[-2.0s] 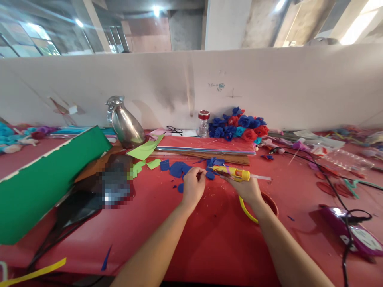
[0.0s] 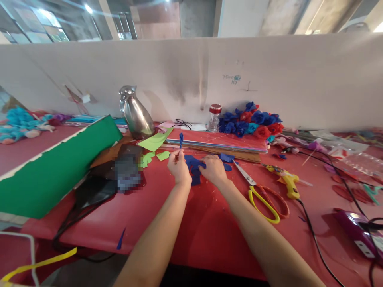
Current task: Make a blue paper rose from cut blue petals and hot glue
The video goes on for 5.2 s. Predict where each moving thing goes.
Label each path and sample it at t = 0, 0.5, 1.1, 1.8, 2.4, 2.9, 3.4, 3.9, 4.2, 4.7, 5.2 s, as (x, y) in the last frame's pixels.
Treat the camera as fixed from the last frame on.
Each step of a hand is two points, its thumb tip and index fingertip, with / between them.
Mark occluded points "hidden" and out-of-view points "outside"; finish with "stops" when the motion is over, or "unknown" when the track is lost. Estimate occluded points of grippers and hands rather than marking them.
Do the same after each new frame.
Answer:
blue paper rose on a stem: (181, 139) (187, 141) (193, 143) (138, 149) (133, 155) (203, 146) (206, 152) (204, 152) (209, 149) (212, 155) (218, 155)
blue paper petal: hidden hidden hidden (207, 170) (208, 170) (209, 167) (210, 166) (216, 164) (224, 162) (225, 161) (221, 161)
left hand: (181, 152)/(182, 152) (186, 153)/(188, 153) (191, 155)/(193, 155) (129, 158)/(135, 160) (118, 165)/(125, 164) (198, 159)/(200, 163) (202, 163)/(204, 167) (201, 161)/(203, 165) (209, 161)/(209, 163) (212, 164)/(211, 166) (214, 167)/(214, 167)
right hand: (201, 166)/(200, 162) (195, 166)/(197, 163) (202, 156)/(201, 158) (206, 169)/(205, 170) (204, 170)/(203, 171) (210, 167)/(209, 169) (210, 165)/(211, 168) (216, 167)/(217, 166) (225, 162)/(226, 162) (224, 163)/(227, 164) (220, 166)/(223, 165)

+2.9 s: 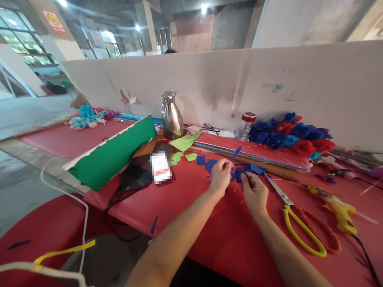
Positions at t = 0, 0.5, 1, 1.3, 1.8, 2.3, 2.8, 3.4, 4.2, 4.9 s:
blue paper rose on a stem: (237, 152) (238, 159) (237, 158) (243, 156) (246, 162) (253, 163) (255, 166) stops
blue paper petal: (241, 174) (242, 173) (249, 172) (258, 171) (261, 171) (257, 170) stops
left hand: (230, 164)/(232, 168) (233, 169)/(235, 173) (232, 167)/(233, 171) (241, 168)/(240, 170) (245, 172)/(243, 173) (247, 175)/(247, 175) (250, 175)/(250, 178) (253, 177)/(251, 179) (248, 177)/(248, 176) (251, 177)/(247, 178)
right hand: (242, 175)/(239, 176) (243, 172)/(242, 175) (249, 175)/(249, 175) (260, 172)/(260, 172) (259, 173)/(263, 175) (256, 174)/(259, 175) (254, 174)/(256, 174) (256, 173)/(263, 176) (256, 175)/(252, 174) (260, 172)/(257, 171)

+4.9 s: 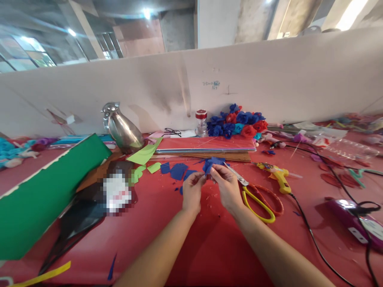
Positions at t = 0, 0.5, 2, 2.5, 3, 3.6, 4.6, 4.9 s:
right hand: (211, 169)/(210, 168) (206, 175)/(206, 174) (205, 175)/(208, 175) (205, 176)/(204, 175) (213, 167)/(211, 175) (218, 165)/(218, 170) (202, 178)/(201, 180) (205, 175)/(203, 178)

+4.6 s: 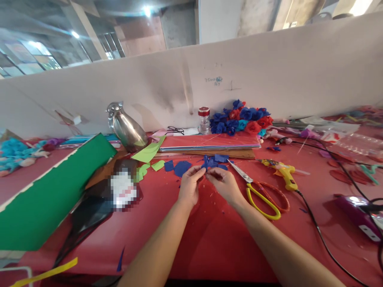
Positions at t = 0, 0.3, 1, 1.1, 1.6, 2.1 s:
right hand: (206, 175)/(204, 177) (208, 172)/(206, 175) (207, 173)/(206, 175) (207, 173)/(206, 174) (208, 171)/(207, 172) (208, 172)/(213, 173)

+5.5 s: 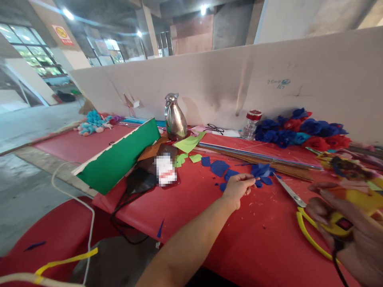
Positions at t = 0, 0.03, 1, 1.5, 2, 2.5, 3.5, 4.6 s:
yellow hot glue gun: hidden hidden hidden (320, 186) (306, 187) (316, 187) (295, 187) (291, 188)
blue paper rose on a stem: (260, 172) (260, 172) (257, 172) (254, 168) (256, 169) (251, 166) stops
left hand: (256, 180)/(257, 181) (256, 180)/(257, 182) (254, 179)/(254, 182) (251, 175)/(248, 177) (253, 175)/(249, 178) (248, 175)/(246, 176) (251, 178)/(249, 181) (251, 177)/(247, 180)

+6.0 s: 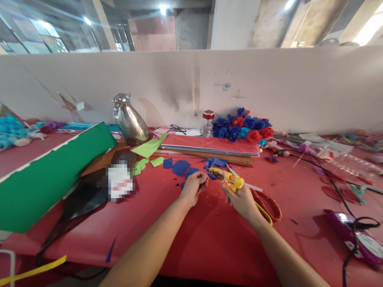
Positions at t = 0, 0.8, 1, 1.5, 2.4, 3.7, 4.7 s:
yellow hot glue gun: (229, 179) (235, 177) (244, 175) (282, 180) (281, 183) stops
blue paper rose on a stem: (212, 165) (211, 167) (210, 165) (205, 160) (212, 164) stops
right hand: (220, 184)/(225, 195) (226, 182)/(227, 192) (235, 177)/(231, 184) (273, 180)/(277, 188) (210, 171)/(209, 175) (212, 171)/(211, 174) (211, 172)/(210, 171)

